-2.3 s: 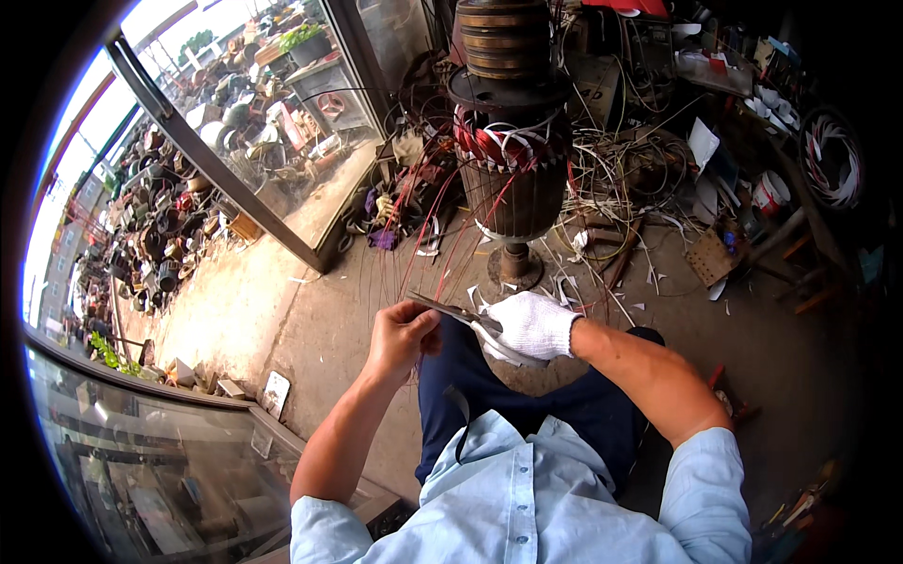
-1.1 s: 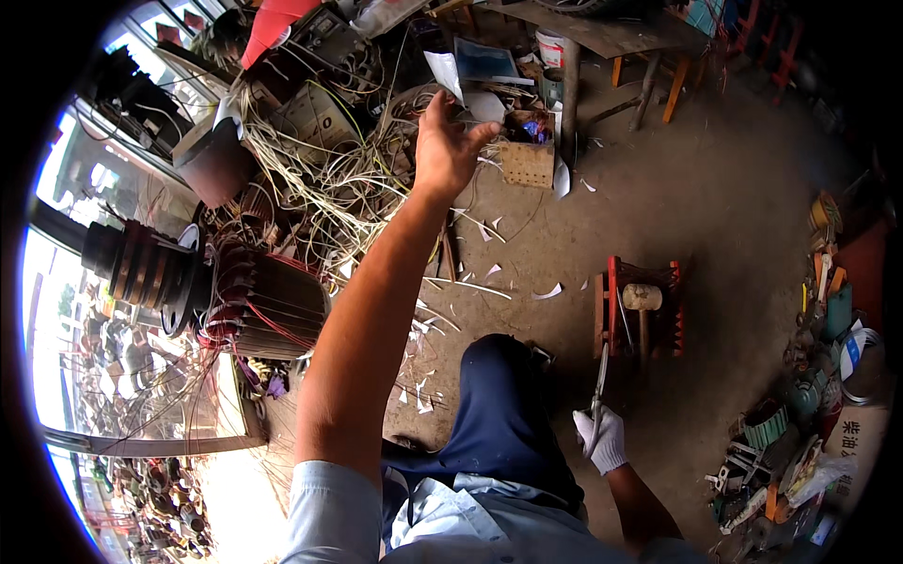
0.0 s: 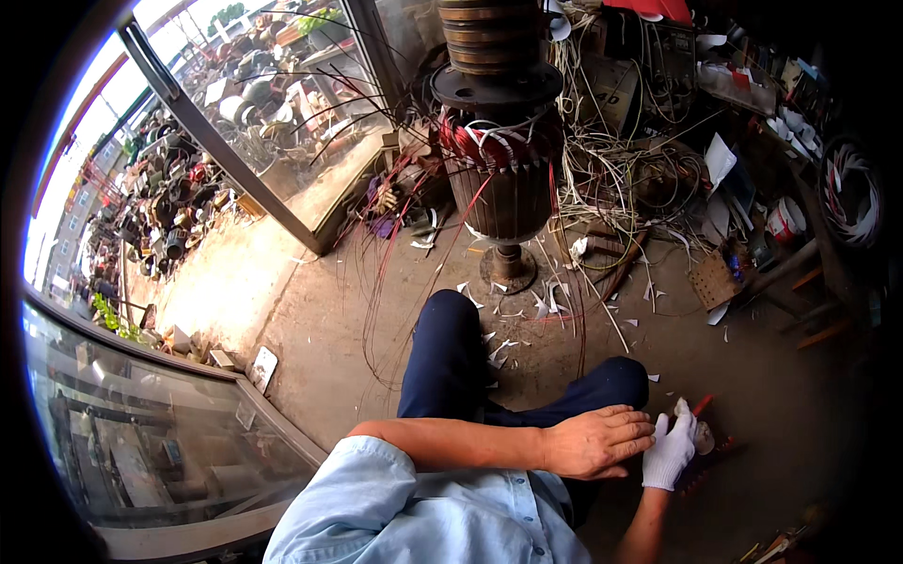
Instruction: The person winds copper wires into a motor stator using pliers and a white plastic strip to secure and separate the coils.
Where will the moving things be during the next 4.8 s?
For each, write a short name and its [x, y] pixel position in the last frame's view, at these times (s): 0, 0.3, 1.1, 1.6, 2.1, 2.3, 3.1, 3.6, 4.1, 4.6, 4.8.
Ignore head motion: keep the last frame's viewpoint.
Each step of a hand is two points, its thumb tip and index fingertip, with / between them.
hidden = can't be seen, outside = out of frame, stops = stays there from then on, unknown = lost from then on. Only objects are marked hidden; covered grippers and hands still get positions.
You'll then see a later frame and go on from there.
left hand: [622, 475]/[656, 439] [601, 534]/[655, 495] [521, 257]/[488, 208] [465, 181]/[448, 155] [504, 257]/[491, 230] [470, 302]/[469, 275] [479, 308]/[483, 287] [478, 306]/[482, 286] [479, 305]/[481, 287] stops
right hand: [665, 416]/[684, 402] [591, 376]/[598, 361] [567, 288]/[567, 277] [562, 110]/[569, 112] [551, 101]/[550, 107] [543, 101]/[546, 103] [526, 90]/[531, 89] [529, 90]/[534, 93] [545, 85]/[547, 92] [551, 101]/[556, 101] [540, 111]/[538, 113]

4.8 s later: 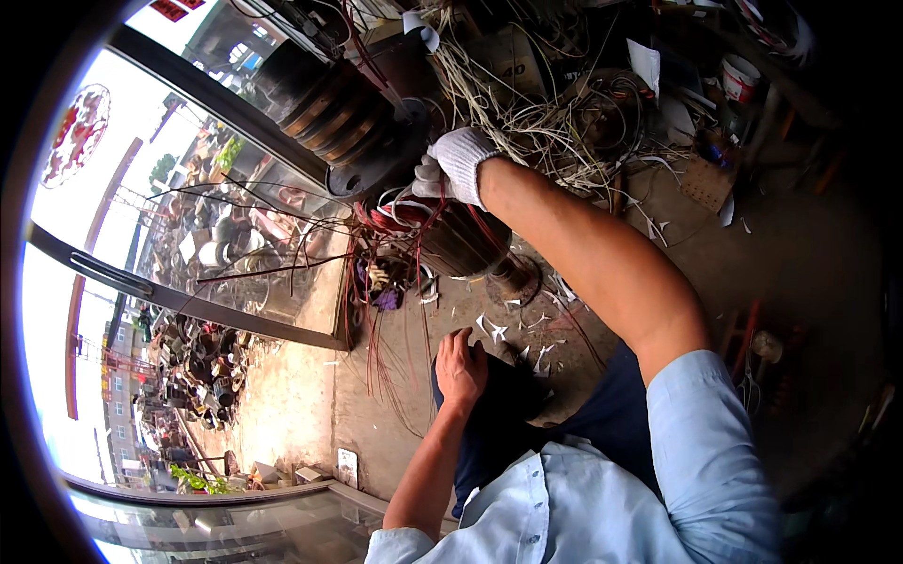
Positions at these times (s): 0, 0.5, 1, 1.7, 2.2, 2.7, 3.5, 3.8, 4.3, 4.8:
bunch of red copper lead wires: [473, 211] [557, 230] [565, 276] [577, 225] [565, 229] [569, 221] [502, 268] [513, 297] [539, 265] [524, 261]
left hand: [478, 345]/[470, 329] [491, 361]/[481, 341] [488, 249]/[492, 222] [494, 236]/[498, 220] [461, 226]/[399, 208] [512, 306]/[503, 298] [491, 231]/[484, 197] [497, 199]/[490, 200] [522, 206]/[521, 194] [501, 233]/[492, 199]
right hand: [429, 149]/[428, 153] [500, 191]/[505, 196] [544, 245]/[552, 254] [605, 230]/[588, 241] [606, 237]/[585, 243] [614, 228]/[592, 237] [538, 279]/[523, 285] [528, 251]/[516, 261] [444, 125]/[449, 119] [484, 167]/[482, 152]

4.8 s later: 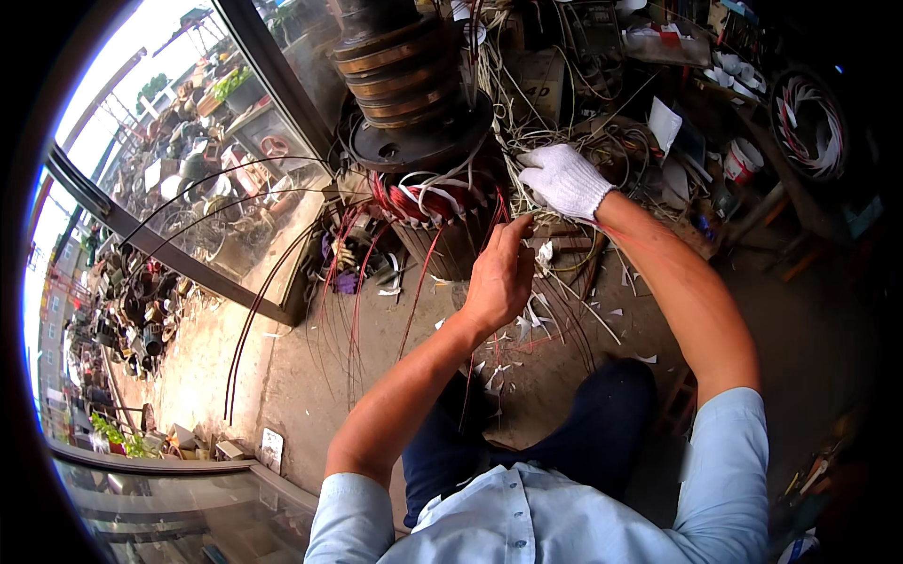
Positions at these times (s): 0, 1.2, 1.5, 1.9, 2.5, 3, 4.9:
bunch of red copper lead wires: [553, 289] [651, 132] [549, 134] [610, 126] stops
bunch of thin red copper wires: hidden hidden hidden hidden [474, 302] [512, 325] [493, 296]
left hand: [523, 253]/[527, 217] [569, 212]/[555, 224] [548, 231]/[539, 195] [437, 268]/[428, 257] [482, 276]/[466, 247] [486, 254]/[498, 241] [442, 266]/[450, 258]
right hand: [521, 181]/[521, 166] [626, 300]/[609, 301] [563, 365]/[548, 367] [548, 405]/[540, 402] [514, 400]/[509, 394] [531, 298]/[534, 266] [625, 366]/[626, 366]

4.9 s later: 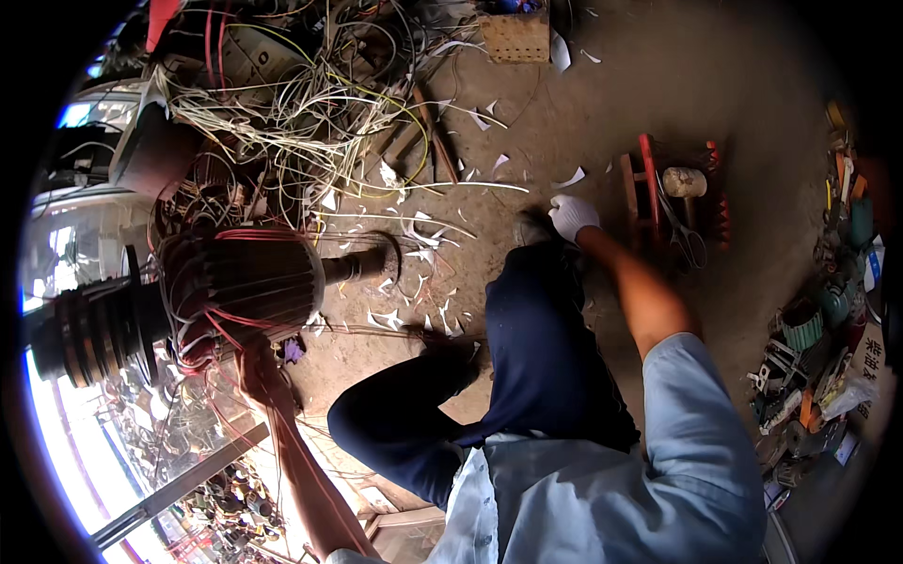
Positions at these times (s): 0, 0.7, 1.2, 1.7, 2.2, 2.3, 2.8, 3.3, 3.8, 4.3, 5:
long white insulating sleeve: [466, 183] [431, 201] [438, 326] [391, 371] [416, 373] [416, 366] [504, 108] [487, 145] stops
white insulating sleeve: [416, 219] [416, 219] [416, 219] [416, 219] [416, 219] [416, 219] [416, 219] [429, 201] [431, 207] [407, 555] outside
bunch of thin red copper wires: [268, 388] [269, 377] [329, 322] stops
left hand: [268, 342]/[265, 330] [274, 360]/[249, 344] [380, 396]/[346, 377] [513, 446]/[481, 449] [513, 431]/[506, 423] [511, 423]/[505, 410] [475, 370]/[470, 352] [379, 417]/[372, 407] [384, 410]/[375, 399] [494, 392]/[452, 393] [511, 440]/[485, 451]
right hand: [556, 209]/[559, 205] [490, 207]/[506, 219] [592, 445]/[622, 433] [553, 511]/[591, 487] [567, 500]/[603, 486] [570, 499]/[593, 491] [609, 133]/[606, 120] [502, 229]/[508, 222] [512, 217]/[515, 218] [669, 502]/[672, 505] [855, 238]/[847, 253]

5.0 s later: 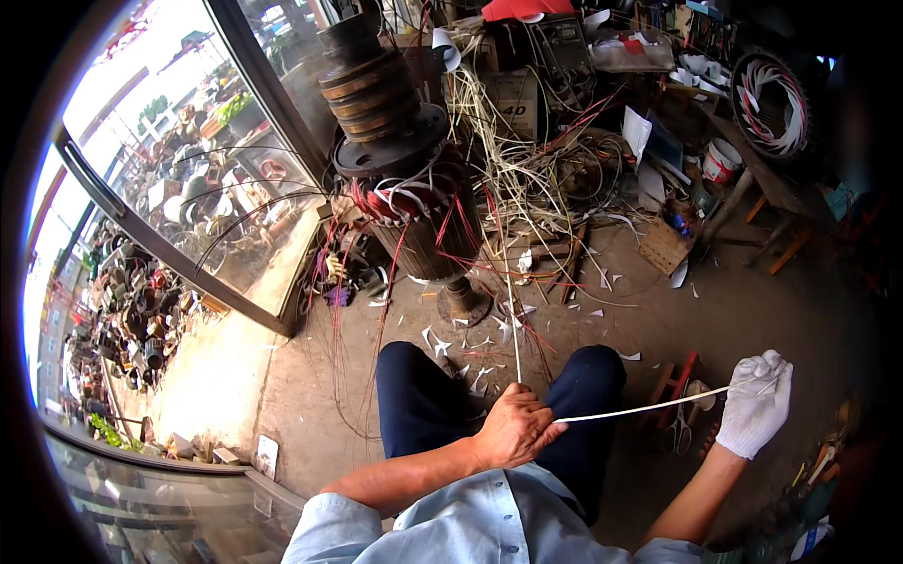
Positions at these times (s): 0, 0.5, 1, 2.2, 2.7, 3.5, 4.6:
white insulating sleeve: [571, 419] [409, 352] [428, 345] [562, 284] [517, 248] [485, 232] [439, 226]
left hand: [566, 425]/[536, 429] [555, 434]/[558, 407] [488, 398]/[511, 404] [374, 299]/[380, 307] [509, 312]/[508, 306] [491, 278]/[494, 267] [442, 270]/[449, 274]
right hand: [788, 366]/[781, 367] [578, 388]/[567, 358] [473, 388]/[475, 363] [573, 359]/[565, 352] [509, 283]/[497, 283] [469, 184]/[473, 196] [464, 174]/[475, 184]

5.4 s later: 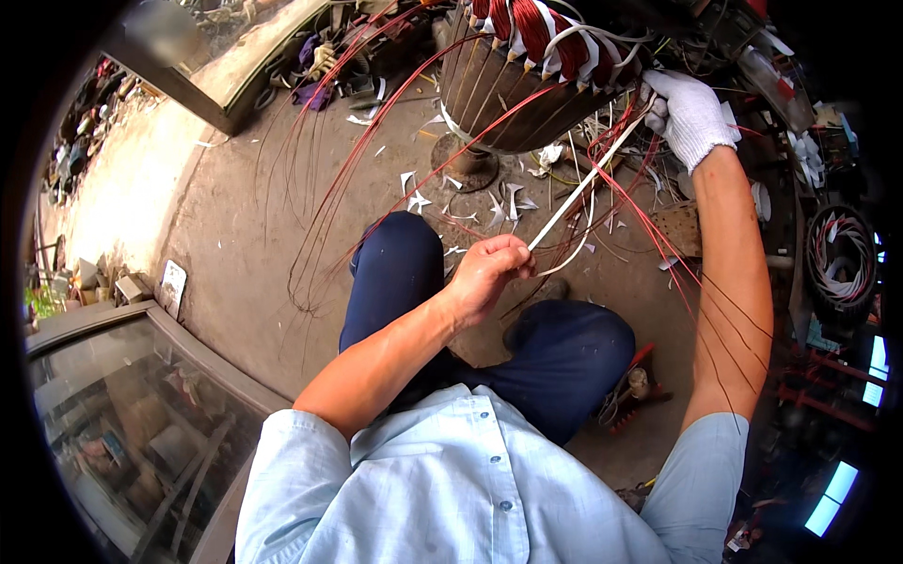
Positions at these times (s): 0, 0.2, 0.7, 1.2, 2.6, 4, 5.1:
metal scissors: [615, 400] [615, 400] [615, 400] [615, 400] [630, 394] [649, 421] [649, 421]
white insulating sleeve: [586, 180] [578, 183] [567, 193] [580, 247] [645, 294] [663, 356] [683, 277]
bunch of thin red copper wires: [656, 237] [656, 237] [656, 237] [656, 237] [656, 237] [656, 237] [536, 266]
left hand: [523, 251]/[526, 258] [507, 262]/[512, 265] [506, 284]/[510, 283] [541, 293]/[543, 289] [620, 343]/[628, 325] [591, 420]/[582, 407] [560, 146]/[556, 145]
right hand: [648, 69]/[644, 79] [648, 68]/[646, 80] [633, 56]/[632, 71] [639, 334]/[644, 330] [609, 406]/[621, 384] [617, 395]/[605, 377] [601, 312]/[584, 299]

